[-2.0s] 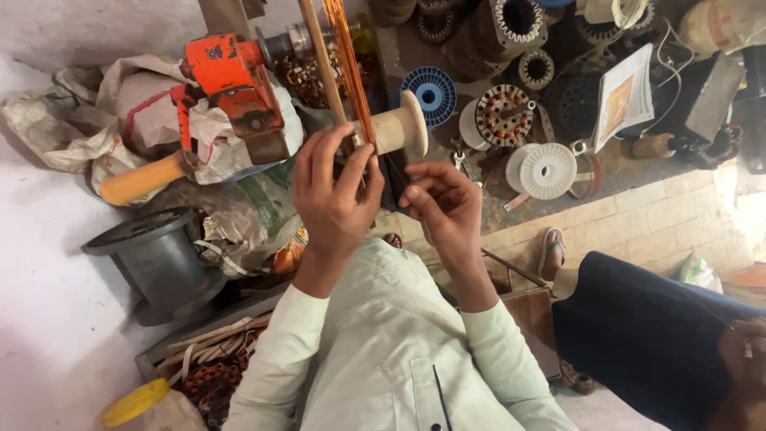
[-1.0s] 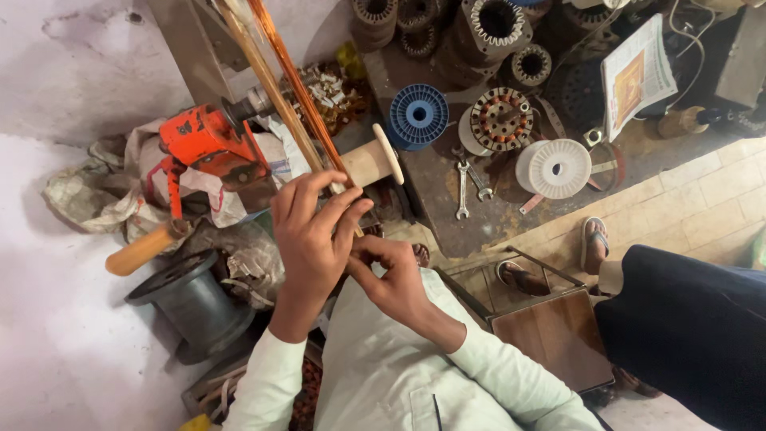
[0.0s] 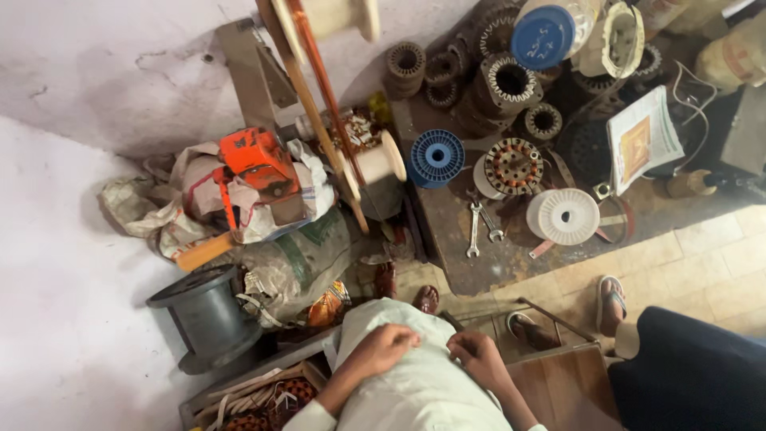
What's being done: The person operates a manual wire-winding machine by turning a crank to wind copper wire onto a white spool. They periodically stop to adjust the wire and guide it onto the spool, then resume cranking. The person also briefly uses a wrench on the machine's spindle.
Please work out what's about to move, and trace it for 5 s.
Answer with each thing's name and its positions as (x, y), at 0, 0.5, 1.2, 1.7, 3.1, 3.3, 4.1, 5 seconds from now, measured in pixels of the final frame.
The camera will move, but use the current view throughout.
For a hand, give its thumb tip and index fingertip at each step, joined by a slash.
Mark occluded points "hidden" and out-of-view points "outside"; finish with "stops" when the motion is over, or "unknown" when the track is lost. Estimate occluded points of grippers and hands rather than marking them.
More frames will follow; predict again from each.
wooden winding arm with white spools: (314, 108) (308, 159) (328, 155) (335, 153) (337, 161) (339, 162) (340, 164) (328, 171)
left hand: (415, 323)/(419, 326) (304, 224)/(377, 209) (349, 229)/(389, 249) (359, 245)/(385, 250) (334, 248)/(344, 250) (334, 245)/(343, 244) (347, 238)/(351, 238) (341, 253)/(329, 254)
right hand: (451, 346)/(450, 346) (469, 363)/(469, 359) (460, 327)/(463, 308) (375, 237)/(374, 234) (370, 278)/(372, 281) (380, 271)/(381, 270) (389, 202)/(397, 204) (387, 208)/(396, 212)

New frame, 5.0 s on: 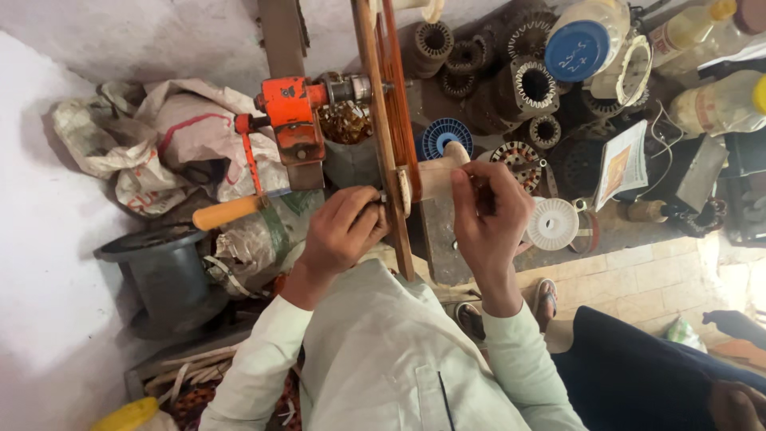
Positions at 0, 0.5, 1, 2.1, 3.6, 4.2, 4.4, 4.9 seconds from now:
orange crank with wooden handle: (225, 212) (225, 212) (225, 212) (225, 212) (229, 187) (205, 150) (207, 138) (180, 98)
wooden winding arm with white spools: (381, 120) (385, 118) (383, 108) (384, 123) (396, 112) (385, 82) (386, 122) (377, 131)
thin copper wire strand: hidden hidden hidden (419, 221) (428, 227) (417, 200) (425, 228) (425, 205)
left hand: (384, 210)/(374, 208) (383, 204)/(369, 192) (376, 189)/(369, 176) (381, 204)/(380, 186) (268, 166)/(222, 189) (194, 110)/(178, 149) (182, 96)/(171, 138) (145, 56)/(152, 90)
right hand: (458, 170)/(465, 176) (470, 167)/(478, 175) (464, 171)/(470, 176) (432, 244)/(439, 257) (432, 263)/(428, 268) stops

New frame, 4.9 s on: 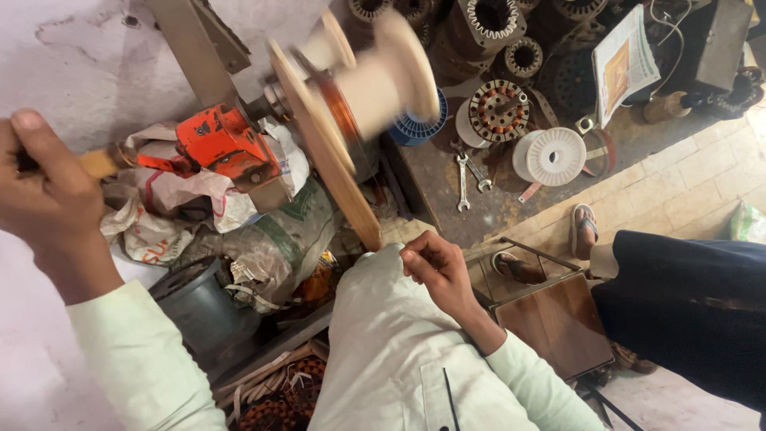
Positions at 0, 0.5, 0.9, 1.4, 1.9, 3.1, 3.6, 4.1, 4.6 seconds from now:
orange crank with wooden handle: (93, 165) (80, 128) (73, 109) (104, 103) (143, 118) (174, 147) (212, 192) (216, 224) (189, 240)
wooden winding arm with white spools: (317, 132) (295, 103) (301, 119) (293, 83) (310, 128) (319, 125) (302, 103) (301, 115) (308, 121)
thin copper wire strand: (385, 198) (377, 193) (384, 218) (373, 189) (388, 226) (379, 201) (367, 169) (373, 189) (385, 214)
left hand: (32, 139)/(58, 168) (28, 78)/(52, 105) (40, 63)/(60, 91) (63, 58)/(85, 95) (116, 81)/(126, 99) (183, 130)/(177, 147) (196, 169)/(201, 179) (202, 201)/(206, 217) (143, 221)/(163, 246)

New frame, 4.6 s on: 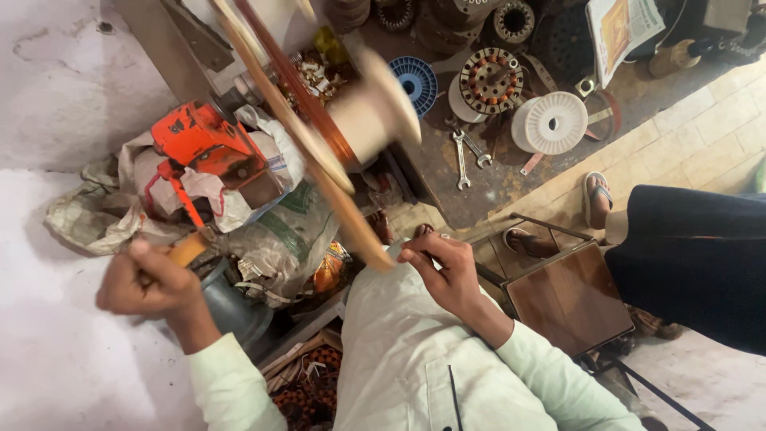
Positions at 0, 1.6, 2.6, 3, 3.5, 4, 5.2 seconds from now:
orange crank with wooden handle: (183, 253) hidden (206, 212) (195, 251) (77, 234) hidden (196, 255)
wooden winding arm with white spools: (293, 120) hidden (273, 110) (255, 116) (262, 118) hidden (279, 97)
thin copper wire strand: (381, 210) (366, 187) (381, 205) (366, 187) (371, 192) (369, 187) (370, 195)
right hand: (406, 251)/(407, 250) (408, 245)/(410, 247) (404, 239)/(407, 242) (405, 239)/(409, 242) (405, 242)/(409, 245) (405, 239)/(408, 241) (404, 240)/(398, 233)

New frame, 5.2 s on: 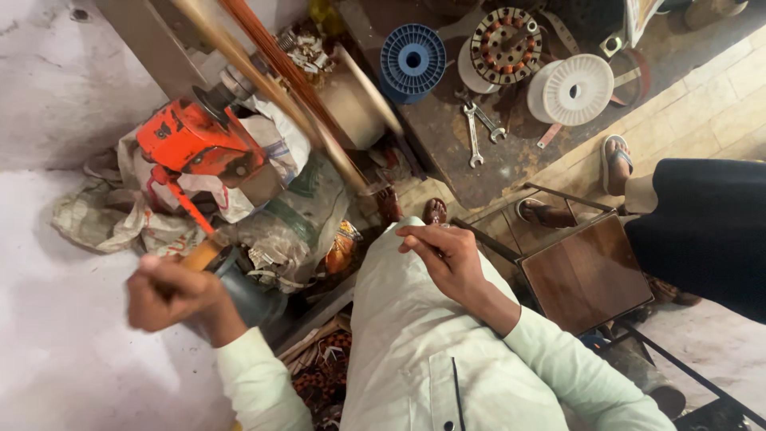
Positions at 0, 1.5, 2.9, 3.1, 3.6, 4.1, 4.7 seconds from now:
orange crank with wooden handle: (197, 257) (177, 180) hidden (119, 99) (213, 194) (213, 202) (222, 201)
wooden winding arm with white spools: (275, 90) (276, 104) hidden (266, 83) (222, 45) (286, 82) (210, 6)
thin copper wire strand: (373, 192) (379, 196) (371, 178) (377, 190) (368, 174) (383, 190) hidden
left hand: (140, 251)/(172, 269) (182, 163)/(187, 173) unknown
right hand: (409, 239)/(402, 231) (411, 235)/(403, 227) (415, 237)/(405, 227) (414, 234)/(405, 224) (413, 232)/(404, 222) (415, 242)/(410, 234) (434, 271)/(429, 265)

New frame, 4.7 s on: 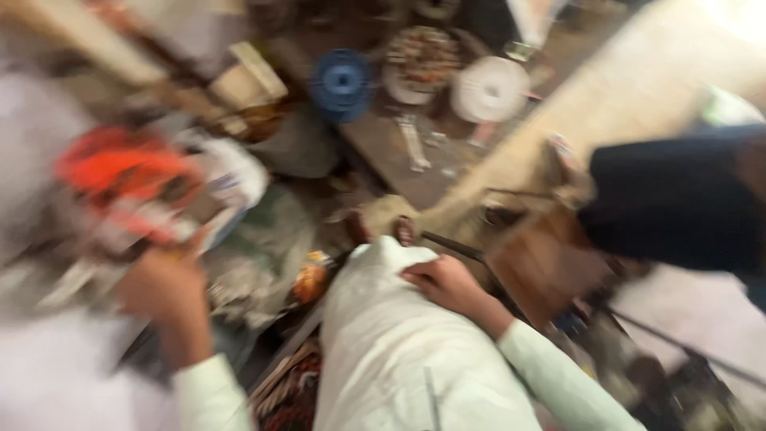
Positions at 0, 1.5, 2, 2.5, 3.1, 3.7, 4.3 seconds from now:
orange crank with wooden handle: (186, 249) (149, 279) (149, 279) (149, 279) (172, 281) (165, 305) (134, 315)
wooden winding arm with white spools: (150, 72) (148, 88) (146, 105) (217, 138) (204, 168) (185, 110) (238, 160)
thin copper wire strand: hidden (322, 191) (330, 217) (340, 226) (329, 229) (320, 207) (346, 227)
left hand: (207, 233)/(174, 263) (56, 6)/outside (91, 86)/(18, 38) (62, 121)/outside (218, 266)/(176, 282) (154, 288)/(159, 299) (129, 301)/(114, 322)
right hand: (405, 279)/(400, 275) (403, 285)/(389, 277) (399, 285)/(384, 278) (394, 283)/(377, 273) (387, 283)/(372, 273) (385, 270)/(362, 249) (389, 265)/(367, 246)

